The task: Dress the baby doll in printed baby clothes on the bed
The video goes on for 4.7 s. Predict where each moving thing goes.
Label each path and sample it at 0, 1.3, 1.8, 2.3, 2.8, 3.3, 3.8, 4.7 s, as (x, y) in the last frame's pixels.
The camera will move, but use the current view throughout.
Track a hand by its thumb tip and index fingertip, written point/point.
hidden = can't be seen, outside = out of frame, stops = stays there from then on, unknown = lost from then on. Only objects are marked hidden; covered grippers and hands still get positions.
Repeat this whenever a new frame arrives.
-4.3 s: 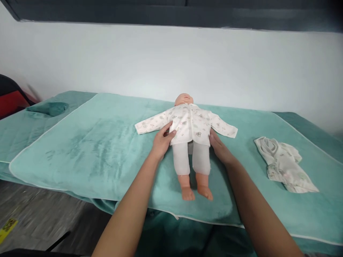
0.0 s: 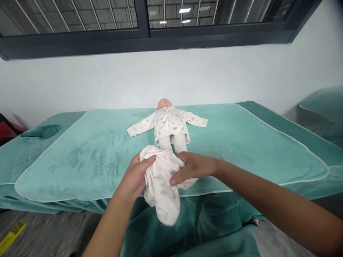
baby doll: (171, 133) (171, 133) (174, 129) (177, 126) (172, 128) stops
printed baby pants: (163, 181) (178, 162) (194, 151) (187, 146) (181, 151) (175, 153) (169, 153) (176, 151)
left hand: (160, 155)/(162, 152) (184, 137)/(184, 136) (193, 140)/(189, 135) (183, 129)/(184, 124) (176, 132)/(174, 133) (173, 134)/(172, 135) (163, 128)/(161, 133) (176, 142)/(172, 134)
right hand: (171, 177)/(165, 176) (190, 138)/(188, 138) unknown

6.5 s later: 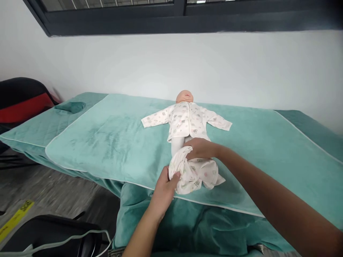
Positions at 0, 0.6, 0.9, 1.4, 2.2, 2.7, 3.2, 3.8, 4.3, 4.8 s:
printed baby pants: (194, 172) (192, 168) (191, 160) (191, 159) (193, 159) (192, 158) (193, 162) (193, 157) (191, 147) (191, 148)
left hand: (180, 172)/(179, 169) (168, 151)/(169, 150) (168, 138)/(169, 137) (171, 140)/(173, 133) (178, 125)/(178, 127) (173, 136)/(173, 135) (176, 143)/(178, 144) (180, 132)/(180, 131) (174, 115)/(173, 116) (176, 121)/(175, 122)
right hand: (185, 158)/(185, 157) (186, 160)/(183, 156) (185, 152)/(184, 149) (181, 141)/(186, 143) (215, 122)/(216, 124) (204, 142)/(203, 141) (204, 149)/(202, 147) (208, 139)/(208, 138) (198, 114)/(194, 115) (196, 113)/(199, 117)

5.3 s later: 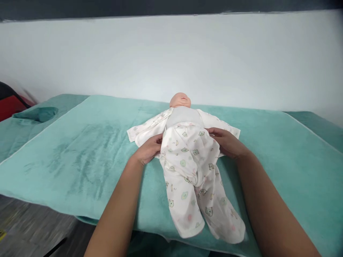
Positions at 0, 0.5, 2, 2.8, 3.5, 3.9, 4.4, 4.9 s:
printed baby pants: (195, 176) (193, 176) (193, 168) (191, 166) (189, 163) (189, 162) (190, 171) (190, 171)
left hand: (171, 149)/(175, 140) (171, 141)/(169, 137) (165, 117)/(163, 120) (163, 113)/(164, 117) (156, 147)/(161, 142) (171, 219)/(170, 200) (157, 234)/(165, 222) (159, 166)/(162, 158)
right hand: (206, 136)/(204, 135) (202, 136)/(207, 133) (196, 116)/(200, 118) (193, 111)/(196, 112) (209, 146)/(206, 141) (196, 215)/(193, 212) (222, 241)/(214, 226) (233, 224)/(227, 224)

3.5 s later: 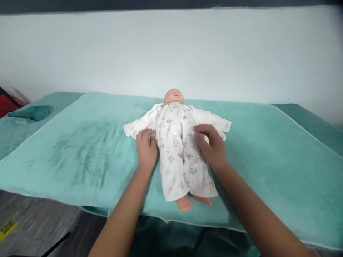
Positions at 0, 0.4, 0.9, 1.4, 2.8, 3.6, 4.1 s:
printed baby shirt: (177, 123) (177, 123) (177, 123) (177, 123) (178, 129) (180, 126) (178, 133)
printed baby pants: (183, 151) (182, 151) (183, 158) (183, 158) (182, 176) stops
left hand: (152, 140)/(157, 134) (168, 201)/(166, 185) (155, 213)/(162, 203) (155, 157)/(158, 150) (138, 140)/(134, 139) (185, 140)/(183, 142) (171, 104)/(173, 107)
right hand: (199, 135)/(197, 132) (189, 195)/(186, 193) (210, 212)/(203, 201) (220, 199)/(215, 199) (217, 131)/(218, 131) (184, 106)/(185, 110) (181, 98)/(181, 103)

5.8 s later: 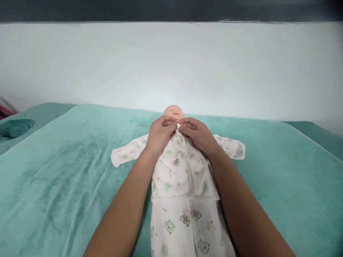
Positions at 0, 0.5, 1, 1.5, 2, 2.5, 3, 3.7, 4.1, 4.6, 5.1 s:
left hand: (178, 127)/(177, 122) (174, 131)/(175, 130) (181, 135)/(178, 139) (180, 136)/(179, 142) (179, 136)/(179, 142) (180, 137)/(177, 142) (183, 157)/(183, 156) (181, 159)/(181, 159) (182, 156)/(181, 157) (185, 156)/(183, 154) (187, 157)/(185, 155)
right hand: (180, 130)/(177, 125) (178, 131)/(187, 137) (180, 133)/(186, 143) (184, 133)/(187, 140) (181, 139)/(182, 137) (182, 139)/(183, 135) (186, 159)/(195, 162) (189, 157)/(200, 165) (184, 153)/(192, 165) (185, 152)/(193, 165) (189, 148)/(193, 160)

